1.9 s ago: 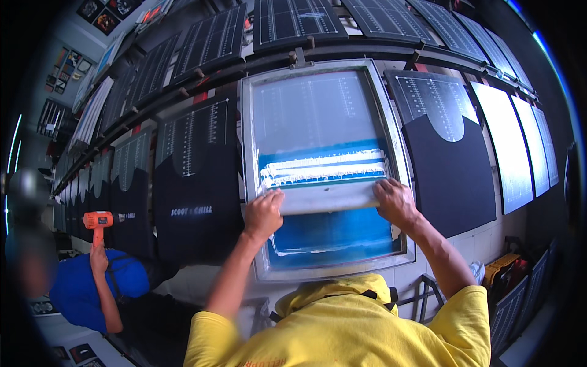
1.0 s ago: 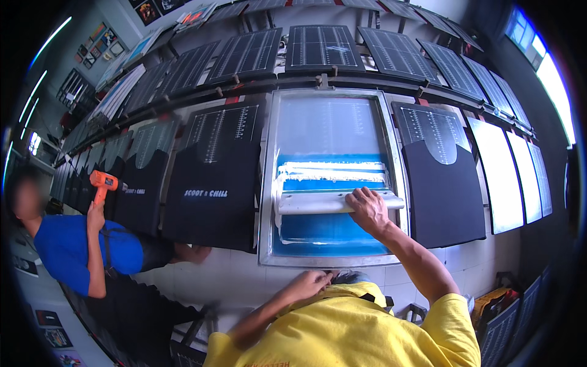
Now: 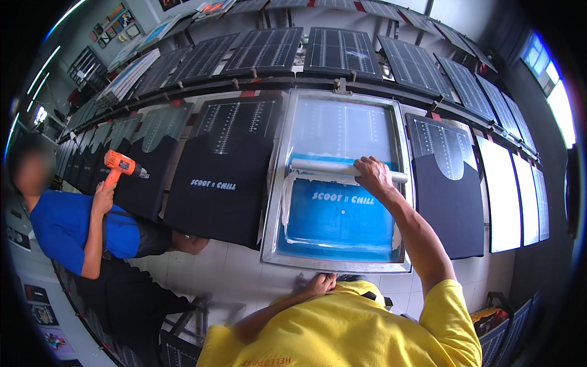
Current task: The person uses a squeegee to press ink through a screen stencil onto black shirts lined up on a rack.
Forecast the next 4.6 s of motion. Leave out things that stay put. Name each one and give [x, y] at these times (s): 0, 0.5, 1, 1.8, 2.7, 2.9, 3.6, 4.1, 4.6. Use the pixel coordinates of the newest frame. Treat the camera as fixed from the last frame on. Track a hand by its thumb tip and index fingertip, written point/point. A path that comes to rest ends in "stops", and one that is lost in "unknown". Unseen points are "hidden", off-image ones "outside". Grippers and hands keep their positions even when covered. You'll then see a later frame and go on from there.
metal squeegee with green blade: [347, 171] [344, 216] [339, 257] [338, 256] [338, 258] [339, 253] [338, 229] [343, 199] [337, 239]
left hand: [334, 273]/[331, 287] [334, 273]/[328, 286] [334, 277]/[332, 281] [261, 235]/[258, 230] [288, 271]/[291, 250] [287, 262]/[296, 244] [290, 221]/[299, 213] [292, 195]/[302, 186] [285, 236]/[297, 225]
right hand: [357, 178]/[356, 168] [356, 220]/[353, 214] [345, 276]/[348, 256] [409, 236]/[409, 230] [382, 279]/[385, 252] [386, 269]/[382, 244] [389, 239]/[387, 228] [389, 210]/[390, 203] [387, 248]/[386, 239]

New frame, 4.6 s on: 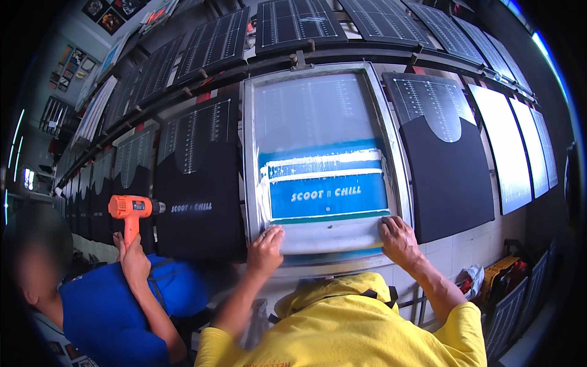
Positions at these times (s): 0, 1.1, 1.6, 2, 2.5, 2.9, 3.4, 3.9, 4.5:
metal squeegee with green blade: [330, 234] [330, 245] [331, 248] [328, 249] [328, 249] [328, 246] [347, 253] [439, 239] [442, 232]
aluminium screen frame with blue stencil: [325, 167] [325, 167] [325, 167] [321, 161] [319, 162] [321, 162] [349, 157] [442, 158] [444, 156]
left hand: [274, 245]/[282, 231] [276, 259]/[283, 246] [286, 272]/[285, 251] [248, 235]/[246, 230] [246, 232]/[245, 237] [245, 229]/[246, 236] [256, 238]/[257, 236] [378, 230]/[374, 232] [382, 227]/[376, 229]
right hand: [386, 235]/[383, 226] [382, 253]/[381, 238] [372, 268]/[382, 241] [408, 220]/[410, 207] [407, 215]/[406, 205] [408, 212]/[407, 204] [430, 218]/[431, 205] [490, 208]/[488, 199] [490, 200]/[489, 192]

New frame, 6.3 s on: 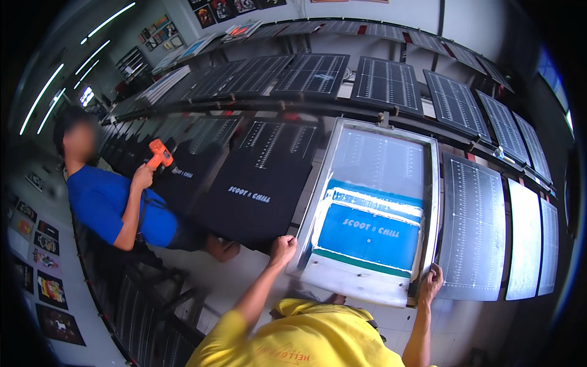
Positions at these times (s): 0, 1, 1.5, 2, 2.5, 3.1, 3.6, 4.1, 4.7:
metal squeegee with green blade: [356, 278] [364, 270] [378, 219] [378, 214] [364, 269] [376, 218] [367, 260] [358, 283] [358, 282]
left hand: [296, 238]/[294, 242] [352, 295]/[356, 299] [352, 297]/[348, 309] [351, 297]/[344, 311] [351, 297]/[344, 310] [350, 298]/[341, 311] [350, 298]/[343, 310] [352, 303]/[354, 302] [290, 246]/[288, 241]
right hand: [433, 273]/[433, 264] [378, 286]/[380, 269] [393, 234]/[396, 221] [395, 224]/[396, 218] [380, 284]/[385, 271] [392, 231]/[393, 221] [383, 272]/[384, 259] [365, 305]/[375, 285] [429, 273]/[429, 268]

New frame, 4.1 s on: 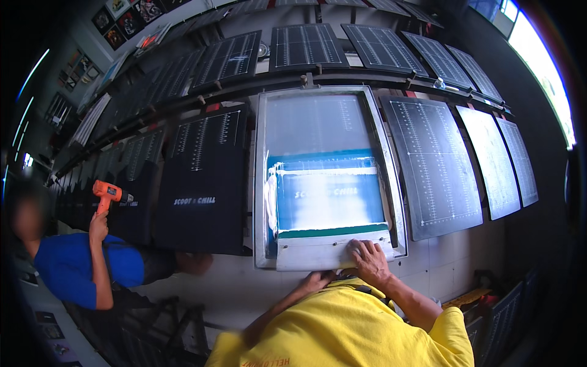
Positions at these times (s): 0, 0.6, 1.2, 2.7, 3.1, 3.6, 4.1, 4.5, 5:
metal squeegee with green blade: [334, 251] [333, 250] [333, 250] [328, 190] [328, 194] [330, 233] [327, 181] [331, 252] [329, 206]
left hand: [336, 273]/[337, 271] [252, 239]/[249, 234] [251, 238]/[249, 238] [277, 195]/[286, 185] [275, 203]/[284, 193] [279, 238]/[287, 228] [276, 190]/[285, 181] [278, 258]/[287, 246] [277, 212]/[286, 202]
right hand: [349, 270]/[351, 248] [402, 218]/[401, 212] [402, 221]/[402, 215] [376, 191]/[374, 185] [378, 198]/[374, 190] [380, 234]/[377, 226] [374, 187]/[374, 182] [383, 259]/[381, 243] [379, 208]/[376, 200]

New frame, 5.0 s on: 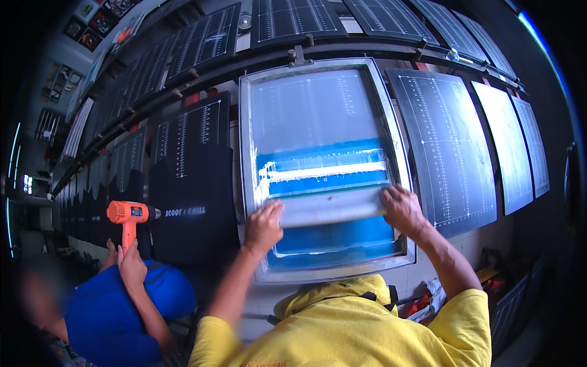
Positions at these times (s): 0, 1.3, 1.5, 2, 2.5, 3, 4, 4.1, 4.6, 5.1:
metal squeegee with green blade: [331, 206] [329, 184] [326, 178] [334, 186] [331, 164] [325, 156] [340, 248] stops
left hand: [273, 217]/[282, 206] [271, 197]/[280, 186] [270, 191]/[279, 181] [315, 260]/[314, 253] [336, 269]/[340, 282] [336, 271]/[336, 283] [335, 277]/[336, 278] [329, 288]/[329, 289] [250, 247]/[247, 241] [250, 245]/[248, 241]
right hand: [388, 206]/[385, 198] [384, 188]/[383, 179] [378, 183]/[378, 169] [352, 195]/[349, 186] [348, 176]/[345, 164] [341, 163]/[337, 155] [357, 269]/[351, 253] [355, 270]/[353, 253] [415, 213]/[414, 203] [413, 211]/[413, 203]

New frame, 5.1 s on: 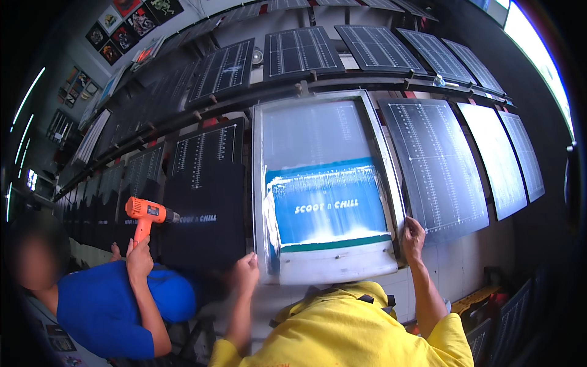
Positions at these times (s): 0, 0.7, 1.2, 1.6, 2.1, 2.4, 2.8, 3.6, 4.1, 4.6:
metal squeegee with green blade: [338, 262] [339, 247] [334, 247] [329, 195] [334, 253] [330, 218] [327, 193] [333, 262] [329, 265] [323, 265]
left hand: [255, 255]/[253, 253] [288, 261]/[293, 250] [286, 254]/[293, 243] [281, 202]/[289, 193] [283, 257]/[290, 246] [280, 223]/[288, 213] [277, 205]/[285, 195] [291, 282]/[293, 261] [248, 254]/[249, 255] [249, 241]/[253, 237]
right hand: [406, 225]/[406, 217] [387, 253]/[385, 238] [389, 248]/[384, 240] [378, 196]/[377, 190] [385, 252]/[381, 242] [381, 221]/[378, 210] [377, 193]/[376, 187] [372, 275]/[380, 253] [402, 231]/[402, 224] [399, 229]/[393, 231]

